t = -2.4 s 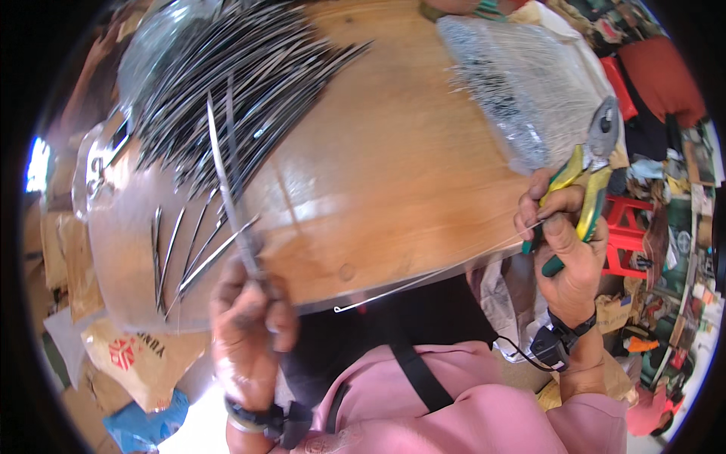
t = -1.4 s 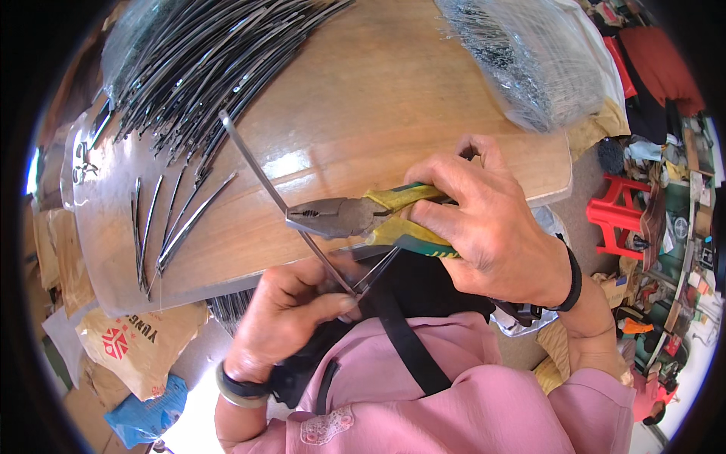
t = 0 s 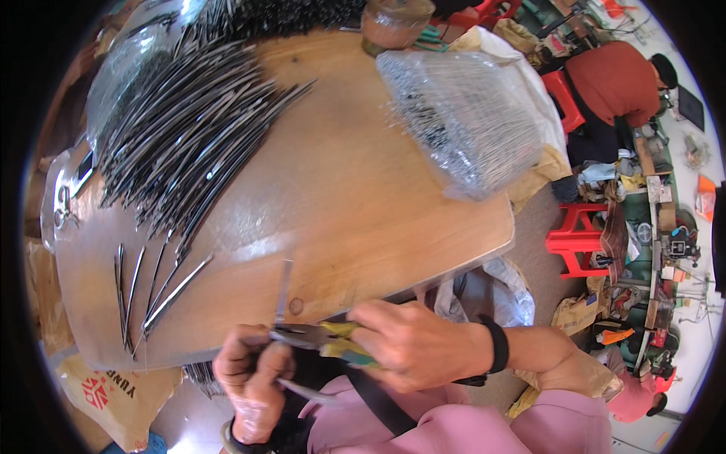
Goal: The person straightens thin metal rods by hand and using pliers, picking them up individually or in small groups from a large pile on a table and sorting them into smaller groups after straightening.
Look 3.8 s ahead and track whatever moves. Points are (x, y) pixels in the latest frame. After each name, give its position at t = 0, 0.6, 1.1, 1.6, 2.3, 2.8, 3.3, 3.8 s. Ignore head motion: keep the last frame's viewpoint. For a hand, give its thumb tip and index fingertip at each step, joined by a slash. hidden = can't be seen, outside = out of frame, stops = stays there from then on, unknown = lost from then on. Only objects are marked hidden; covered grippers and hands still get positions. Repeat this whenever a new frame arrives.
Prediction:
yellow and green pliers: (323, 338) (540, 184) (538, 147) (518, 143) (498, 161) (551, 118) (531, 129) (523, 124)
clear plastic bag of wires: (465, 119) (465, 121) (468, 108) (465, 99) (472, 101) (462, 102) (451, 112) (444, 120)
hinged metal rod: (279, 335) (237, 263) hidden hidden hidden hidden hidden hidden
left hand: (277, 340)/(271, 343) (258, 240)/(263, 215) (428, 108)/(426, 90) (446, 132)/(455, 98) (453, 129)/(432, 116) (438, 131)/(436, 102) (412, 140)/(416, 113) (375, 173)/(369, 139)
right hand: (364, 366)/(357, 334) (505, 196)/(518, 195) (500, 167)/(511, 160) (493, 165)/(500, 156) (488, 182)/(493, 173) (533, 123)/(528, 124) (506, 140)/(512, 139) (499, 141)/(505, 138)

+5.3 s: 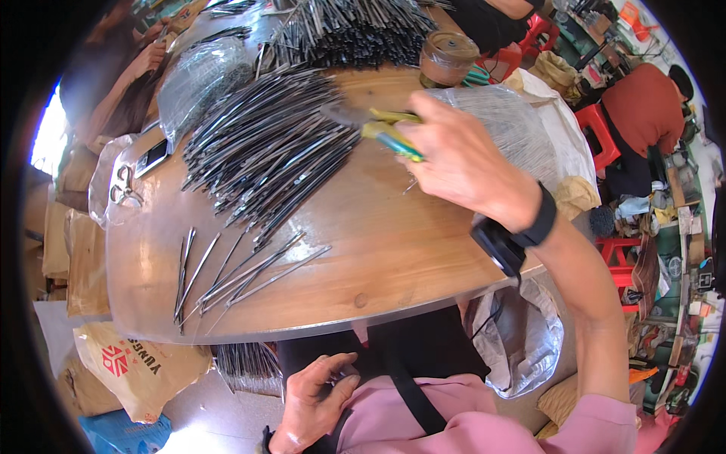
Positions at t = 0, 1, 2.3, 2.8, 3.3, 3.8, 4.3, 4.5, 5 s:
yellow and green pliers: (374, 125) (568, 185) (561, 195) (436, 232) (430, 241) (466, 238) (450, 227) (469, 228) (519, 218)
hinged metal rod: hidden hidden hidden hidden hidden hidden hidden (236, 228) (287, 310)
thin wire with loop end: hidden (533, 219) hidden (402, 295) (375, 308) (381, 310) (387, 312) (390, 312) (401, 320)
left hand: (356, 381)/(355, 359) (447, 212)/(446, 177) (443, 154)/(422, 113) (377, 327)/(385, 315) (300, 318)/(298, 298) (266, 235)/(262, 227) (246, 217)/(247, 210) (228, 239)/(227, 229) (342, 353)/(342, 338)
right hand: (417, 154)/(415, 144) (554, 193)/(554, 190) (548, 214)/(546, 207) (421, 288)/(414, 269) (425, 284)/(423, 278) (482, 262)/(479, 266) (463, 268)/(457, 261) (459, 281)/(459, 268) (483, 283)/(486, 263)

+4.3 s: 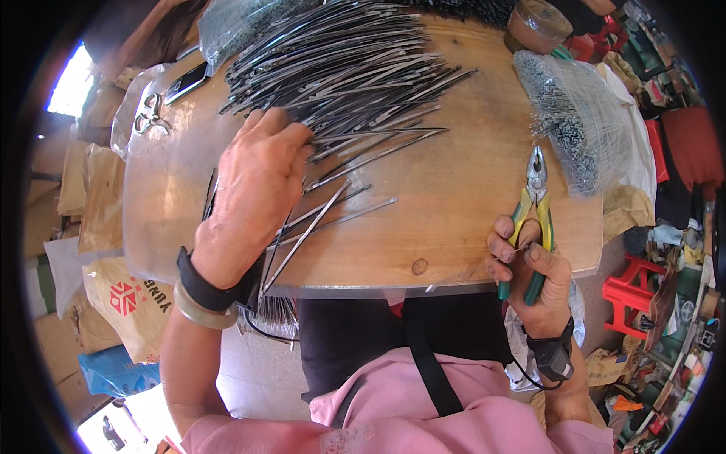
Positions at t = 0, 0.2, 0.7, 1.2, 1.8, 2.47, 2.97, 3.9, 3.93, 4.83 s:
yellow and green pliers: (533, 207) (551, 213) (616, 221) (462, 258) (426, 302) (458, 313) (450, 295) (479, 247) (499, 239) (651, 165)
hinged metal rod: (346, 218) (346, 218) (346, 218) (346, 218) (346, 218) (346, 218) (346, 218) (218, 208) (219, 207) (215, 217)
hinged metal rod: hidden (283, 161) (330, 269) (395, 270) (411, 279) (419, 305) (347, 308) (226, 190) stops
hinged metal rod: (380, 153) (380, 153) (380, 153) (380, 153) (380, 153) (380, 153) (380, 153) (380, 153) (380, 153) (342, 164)
small bunch of metal rods: (211, 199) (211, 199) (211, 199) (211, 199) (211, 199) (211, 199) (211, 199) (197, 185) stops
thin wire with loop end: (444, 284) (447, 286) (468, 300) (441, 300) (417, 343) hidden hidden hidden hidden hidden
left hand: (295, 149)/(297, 142) (270, 174)/(270, 162) (388, 326)/(390, 307) (406, 337)/(408, 335) (406, 337)/(417, 317) (409, 317)/(411, 314) (337, 302)/(337, 296) (202, 228)/(189, 204) (206, 228)/(191, 201) (307, 207)/(310, 185)
right hand: (540, 255)/(530, 245) (531, 267)/(530, 252) (565, 279)/(569, 257) (493, 289)/(495, 266) (476, 322)/(464, 302) (469, 348)/(469, 320) (454, 332)/(456, 299) (468, 295)/(471, 278) (479, 294)/(477, 280) (624, 175)/(640, 159)

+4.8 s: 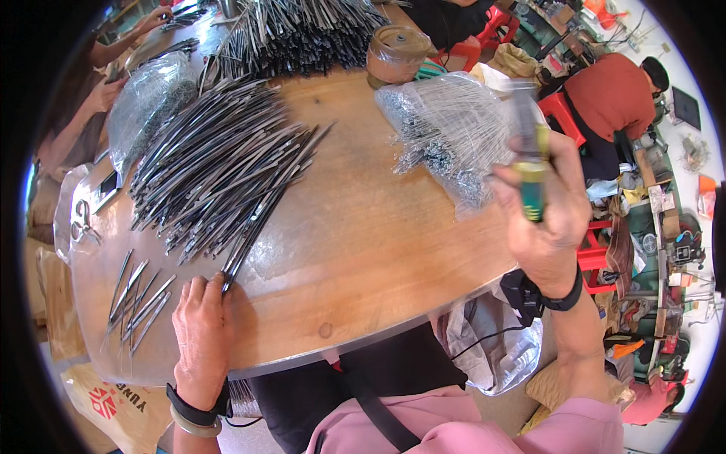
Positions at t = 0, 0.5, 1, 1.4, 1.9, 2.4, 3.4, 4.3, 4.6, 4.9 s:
yellow and green pliers: (530, 157) (535, 210) (496, 226) (474, 241) (471, 245) (423, 269) (379, 319) (345, 358) (349, 365) (394, 351)
hinged metal rod: (240, 252) (222, 309) (289, 332) (296, 333) (303, 333) (325, 341) (327, 349) (319, 374) (320, 342) (334, 361)
thin wire with loop end: hidden (429, 248) (392, 325) (373, 344) (379, 342) (366, 352) (369, 367) (341, 397) hidden hidden
left hand: (222, 298)/(218, 279) (218, 348)/(221, 335) (325, 367)/(323, 359) (335, 369)/(331, 365) (332, 371)/(328, 368) (333, 381)/(331, 377) (347, 389)/(344, 386) (332, 390)/(341, 376) (338, 372)/(346, 373) (325, 374)/(329, 370)
right hand: (500, 180)/(513, 156) (511, 240)/(510, 233) (484, 285)/(473, 272) (452, 303)/(451, 290) (447, 318)/(454, 293) (413, 325)/(415, 314) (399, 356)/(396, 341) (397, 369)/(377, 352) (389, 362)/(375, 347) (404, 384)/(395, 356)

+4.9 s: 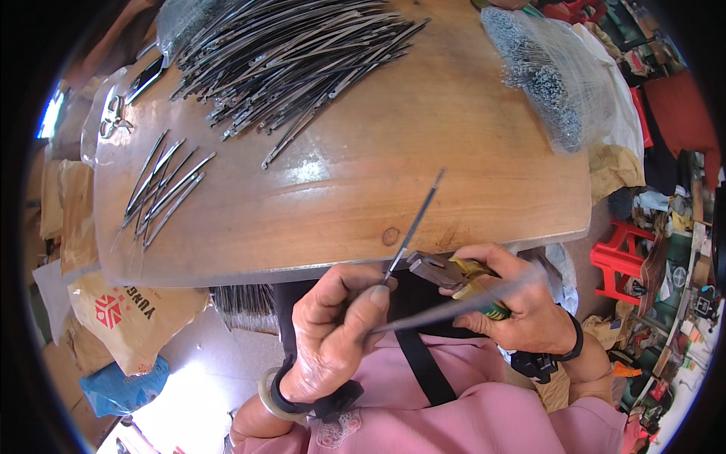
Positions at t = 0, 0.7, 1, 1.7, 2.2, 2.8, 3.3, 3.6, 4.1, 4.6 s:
yellow and green pliers: (459, 280) (370, 293) (506, 157) hidden (600, 178) (586, 180) (493, 211) (411, 230) (411, 252) (429, 257)
hinged metal rod: (389, 278) (311, 292) (201, 270) (212, 232) (223, 205) stops
hinged metal rod: hidden hidden hidden (299, 132) (335, 166) (332, 226) (372, 246) (378, 253) (343, 275) (369, 238)
thin wire with loop end: hidden hidden hidden (652, 66) (509, 179) (473, 262) (437, 263) (412, 275) (389, 305) hidden
left hand: (381, 291)/(386, 287) (312, 294)/(314, 292) (204, 284)/(207, 282) (280, 154)/(278, 141) (297, 188)/(303, 177) (373, 296)/(381, 263) (389, 303)/(396, 291) (389, 310)/(393, 304) (350, 320)/(374, 284) (405, 281)/(414, 291)
right hand: (460, 323)/(460, 286) (416, 327)/(414, 292) (507, 197)/(500, 155) (670, 81)/(664, 67) (584, 196)/(581, 189) (570, 223)/(561, 212) (497, 248)/(501, 221) (469, 260)/(459, 230) (470, 269)/(457, 248) (464, 262)/(467, 244)

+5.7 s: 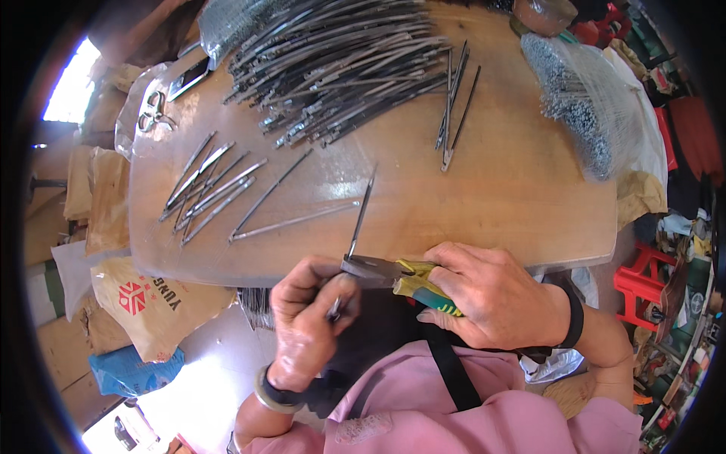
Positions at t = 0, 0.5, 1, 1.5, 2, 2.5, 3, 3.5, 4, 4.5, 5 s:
yellow and green pliers: (403, 279) (627, 78) (545, 80) (655, 109) (627, 213) (599, 212) (563, 232) (465, 263) (485, 296) (504, 301) (429, 282)
hinged metal rod: (278, 210) (248, 202) stops
hinged metal rod: (349, 259) (256, 195) (258, 202) stops
hinged metal rod: (450, 96) (450, 96) (450, 96) (422, 117) (381, 235) (397, 268) (433, 274) (432, 277) (460, 267) (462, 294) (383, 262)
thin wire with loop end: hidden hidden hidden hidden hidden (512, 301) (492, 284) (442, 318) hidden hidden hidden
left hand: (347, 278)/(346, 279) (226, 244)/(222, 228) (431, 184)/(424, 158) (371, 148)/(367, 145) (385, 308)/(408, 262) (436, 302)/(435, 288) (446, 324)/(442, 323) (422, 318)/(436, 289) (455, 302)/(457, 307) (456, 298)/(448, 290) (377, 272)/(358, 269)
right hand: (438, 320)/(442, 283) (613, 122)/(614, 109) (568, 108)/(571, 94) (652, 140)/(664, 128) (637, 242)/(629, 234) (601, 249)/(593, 241) (541, 274)/(547, 252) (512, 292)/(507, 266) (510, 288)/(514, 275) (507, 337)/(506, 310) (462, 328)/(466, 291)

